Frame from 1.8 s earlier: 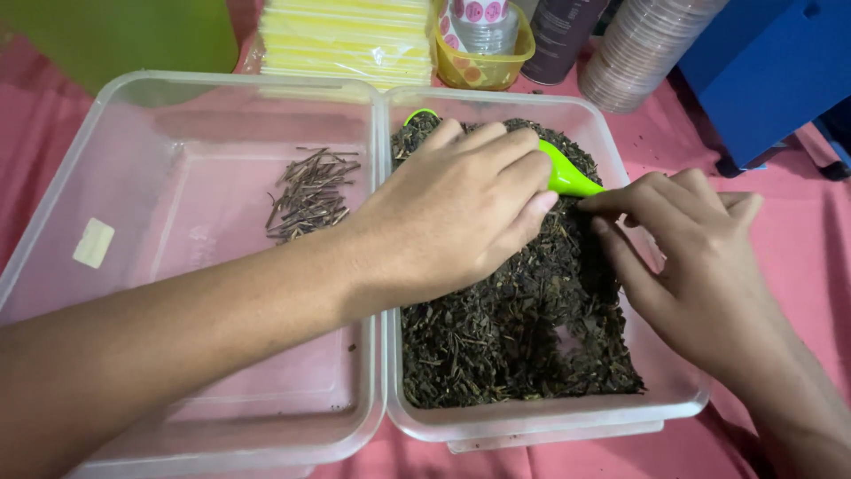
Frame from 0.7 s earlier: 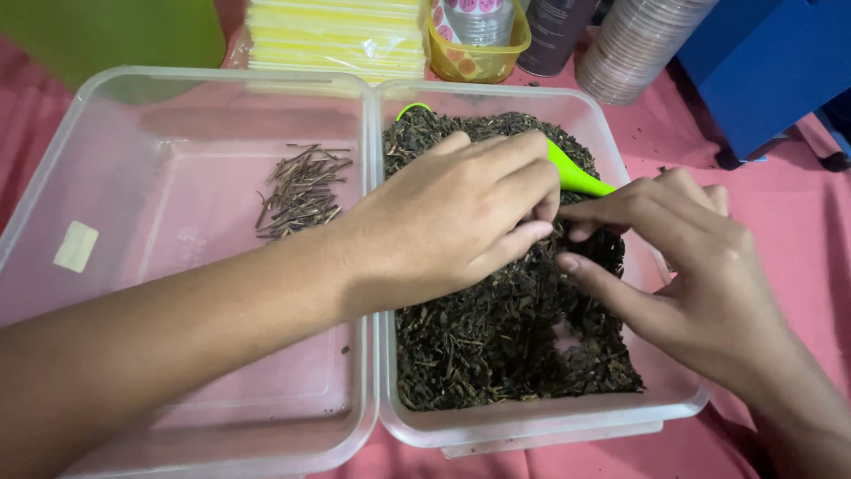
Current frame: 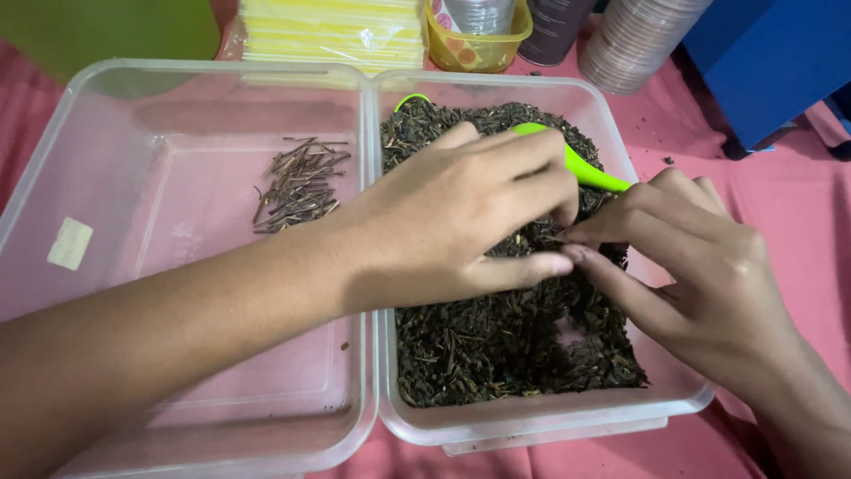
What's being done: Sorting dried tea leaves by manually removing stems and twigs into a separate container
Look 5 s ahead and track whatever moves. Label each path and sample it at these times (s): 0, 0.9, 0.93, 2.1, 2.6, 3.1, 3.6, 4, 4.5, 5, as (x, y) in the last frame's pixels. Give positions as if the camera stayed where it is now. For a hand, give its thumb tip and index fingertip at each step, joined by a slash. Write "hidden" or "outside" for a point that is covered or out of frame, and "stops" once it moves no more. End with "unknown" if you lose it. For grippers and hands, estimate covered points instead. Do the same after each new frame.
green plastic spoon: (580, 168) (580, 168) (580, 168) (572, 172) (615, 160) (597, 167) (569, 193) (563, 192) (574, 195) (488, 361)
left hand: (571, 268)/(554, 224) (537, 203)/(533, 189) (538, 202)/(532, 189) (498, 124)/(488, 133) (494, 161)/(472, 148) (491, 237)/(484, 204) (510, 162)/(495, 170) (487, 91)/(461, 125) (484, 86)/(458, 138) (431, 58)/(420, 106)
right hand: (567, 259)/(573, 243) (582, 249)/(575, 232) (583, 249)/(577, 232) (612, 211)/(616, 193) (679, 179)/(676, 159) (658, 188)/(641, 166) (619, 203)/(608, 180) (623, 194)/(614, 180) (601, 211)/(602, 198) (554, 334)/(540, 340)

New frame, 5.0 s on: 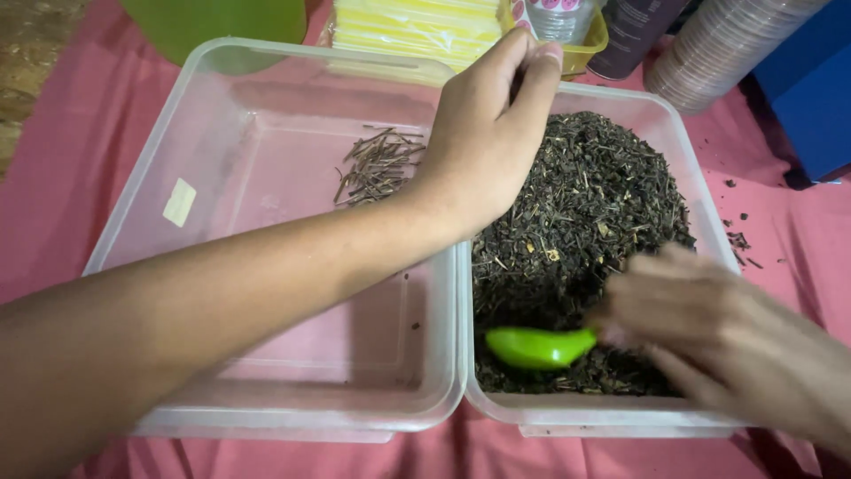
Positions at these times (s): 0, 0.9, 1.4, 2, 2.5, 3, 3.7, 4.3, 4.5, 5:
green plastic spoon: (569, 345) (671, 252) (645, 227) (651, 234) (662, 307) (665, 303) (665, 303) (665, 303) (665, 303) (663, 273)
small bunch of brown tea stems: hidden (529, 83) hidden hidden (636, 148) (670, 178) (663, 201) (639, 156) (634, 151) (641, 150)
left hand: (553, 52)/(530, 98) (583, 78)/(568, 89) (594, 99)/(589, 95) (598, 126)/(596, 107) (631, 154)/(662, 135) (657, 171)/(666, 172) (650, 215)/(675, 195) (622, 171)/(631, 161) (623, 163)/(627, 155) (628, 156)/(636, 146)
right hand: (631, 328)/(610, 334) (730, 231)/(694, 242) (680, 241)/(648, 236) (608, 345)/(644, 336) (630, 294)/(627, 292) (689, 191)/(688, 180) (672, 219)/(692, 207) (729, 230)/(742, 200) (703, 271)/(694, 262) (687, 313)/(693, 286)

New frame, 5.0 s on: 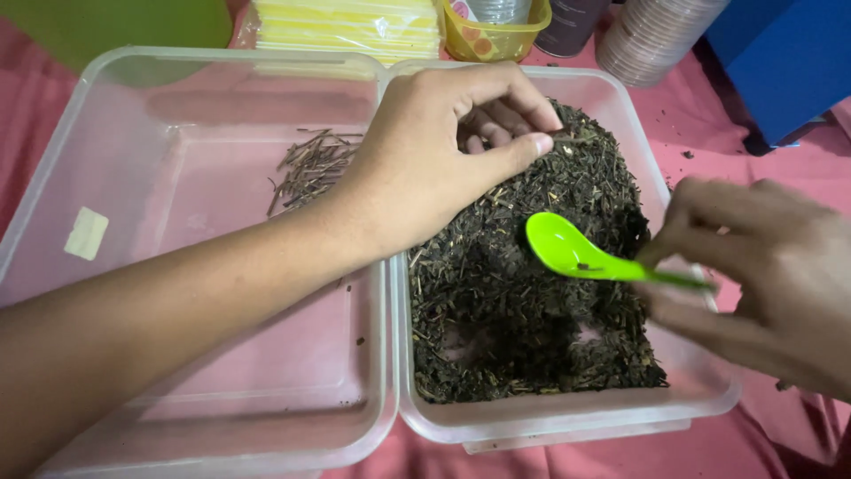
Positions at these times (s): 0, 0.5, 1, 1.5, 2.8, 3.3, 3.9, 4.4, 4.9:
green plastic spoon: (601, 265) (592, 368) (579, 291) (593, 218) (573, 162) stops
small bunch of brown tea stems: (561, 136) (546, 108) (548, 113) (550, 103) (541, 94) (534, 89) (548, 93) (572, 123) (557, 122)
left hand: (550, 143)/(555, 132) (535, 122)/(512, 106) (542, 128)/(533, 118) (543, 120)/(542, 113) (530, 109)/(530, 99) (525, 104)/(523, 98) (540, 116)/(536, 101) (560, 138)/(564, 129) (555, 141)/(545, 125)
right hand: (638, 300)/(643, 270) (647, 324)/(618, 345) (638, 262)/(614, 247) (654, 207)/(645, 200) (525, 253)/(513, 246) (473, 254)/(488, 248) (574, 199)/(593, 178) (615, 116)/(663, 109) (595, 145)/(626, 125)

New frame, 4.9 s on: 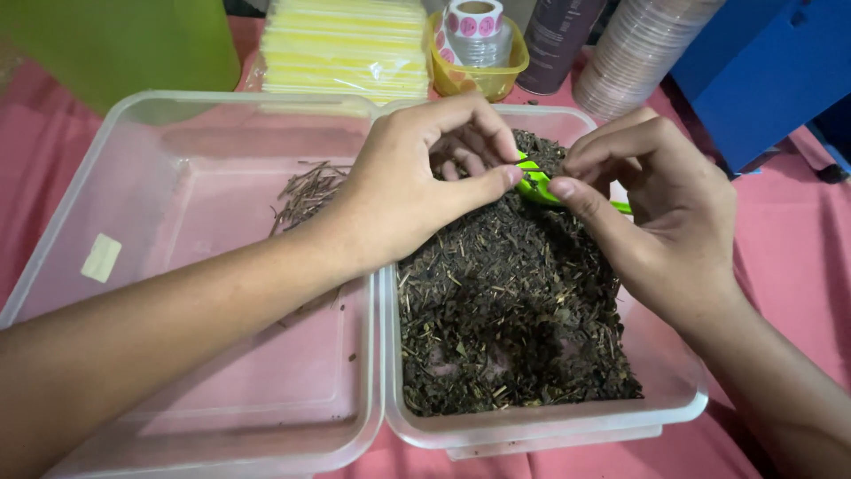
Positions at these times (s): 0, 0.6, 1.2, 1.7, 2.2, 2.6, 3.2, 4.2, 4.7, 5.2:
green plastic spoon: (547, 190) (547, 190) (547, 190) (547, 190) (547, 190) (547, 190) (586, 187) (615, 303) (603, 219) (618, 294)
small bunch of brown tea stems: (520, 162) (526, 156) (468, 142) (253, 276) hidden hidden hidden hidden hidden hidden
left hand: (520, 178)/(509, 166) (513, 170)/(514, 164) (465, 153)/(440, 139) (235, 271)/(255, 259) (318, 210)/(319, 208) (517, 222)/(512, 198) (469, 158)/(471, 158) (476, 182)/(478, 167) (477, 186)/(477, 166) (481, 186)/(481, 165)
right hand: (555, 182)/(579, 165) (544, 180)/(566, 166) (510, 164)/(504, 168) (305, 239)/(296, 236) (555, 183)/(558, 168) (578, 229)/(596, 202) (644, 180)/(621, 173) (635, 280)/(647, 295) (637, 211)/(630, 204) (630, 289)/(629, 285)

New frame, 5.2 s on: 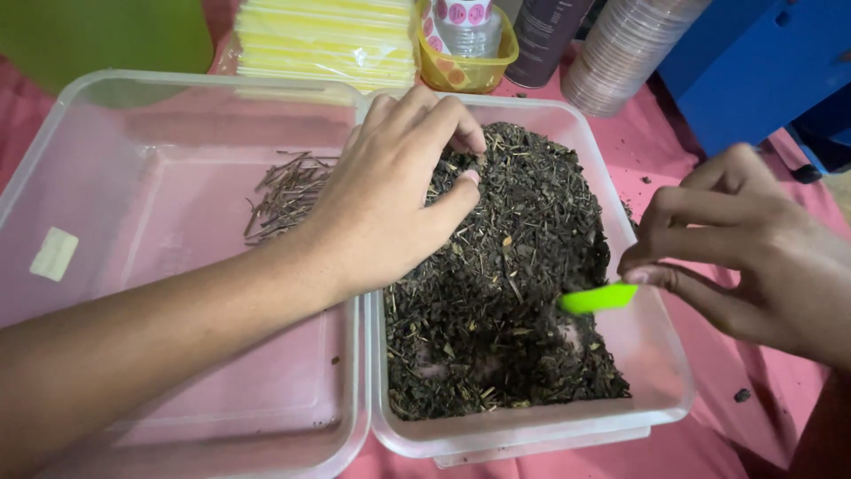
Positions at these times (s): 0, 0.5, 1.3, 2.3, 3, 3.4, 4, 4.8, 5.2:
green plastic spoon: (614, 295) (615, 184) (577, 171) (558, 179) (581, 146) (540, 218) (598, 141) (548, 213) (548, 190)
left hand: (474, 181)/(474, 159) (471, 180)/(474, 149) (473, 184)/(478, 154) (477, 170)/(475, 150) (471, 168)/(474, 150) (477, 183)/(473, 153) (476, 183)/(472, 152) (491, 183)/(477, 178) (503, 221)/(507, 204)
right hand: (624, 289)/(621, 285) (645, 157)/(660, 163) (620, 190)/(594, 172) (609, 197)/(562, 176) (641, 176)/(599, 134) (580, 241)/(543, 204) (641, 171)/(614, 142) (575, 219)/(534, 201) (576, 214)/(539, 181)

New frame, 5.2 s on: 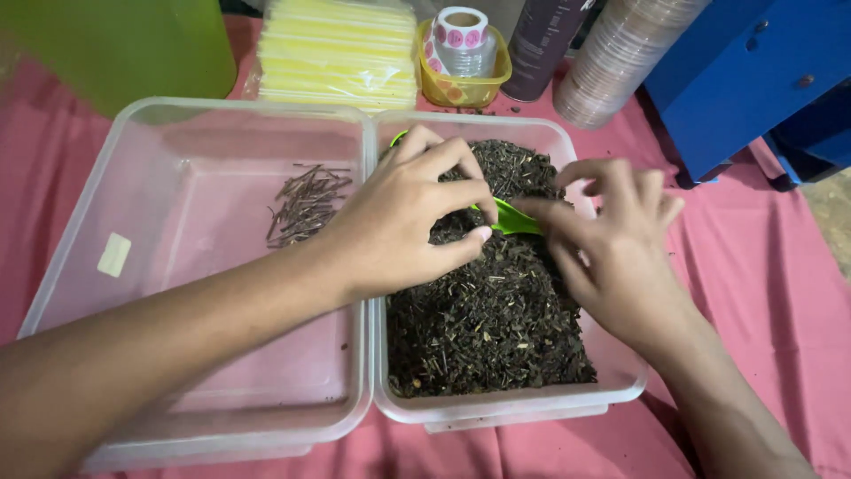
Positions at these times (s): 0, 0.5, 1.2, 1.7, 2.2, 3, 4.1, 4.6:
thin brown twig: hidden (515, 232) (507, 221) (502, 213) (498, 218) (508, 243) (492, 193) (483, 170)
left hand: (487, 238)/(491, 223) (486, 231)/(490, 216) (490, 226)/(483, 219) (484, 218)/(476, 210) (484, 225)/(475, 223) (497, 248)/(487, 249) (481, 200)/(483, 201) (472, 185)/(471, 188)
right hand: (552, 230)/(521, 202) (526, 234)/(520, 227) (563, 202)/(541, 178) (541, 227)/(529, 221) (540, 328)/(538, 318) (548, 278)/(555, 270) (552, 235)/(563, 212) (540, 179)/(536, 165)

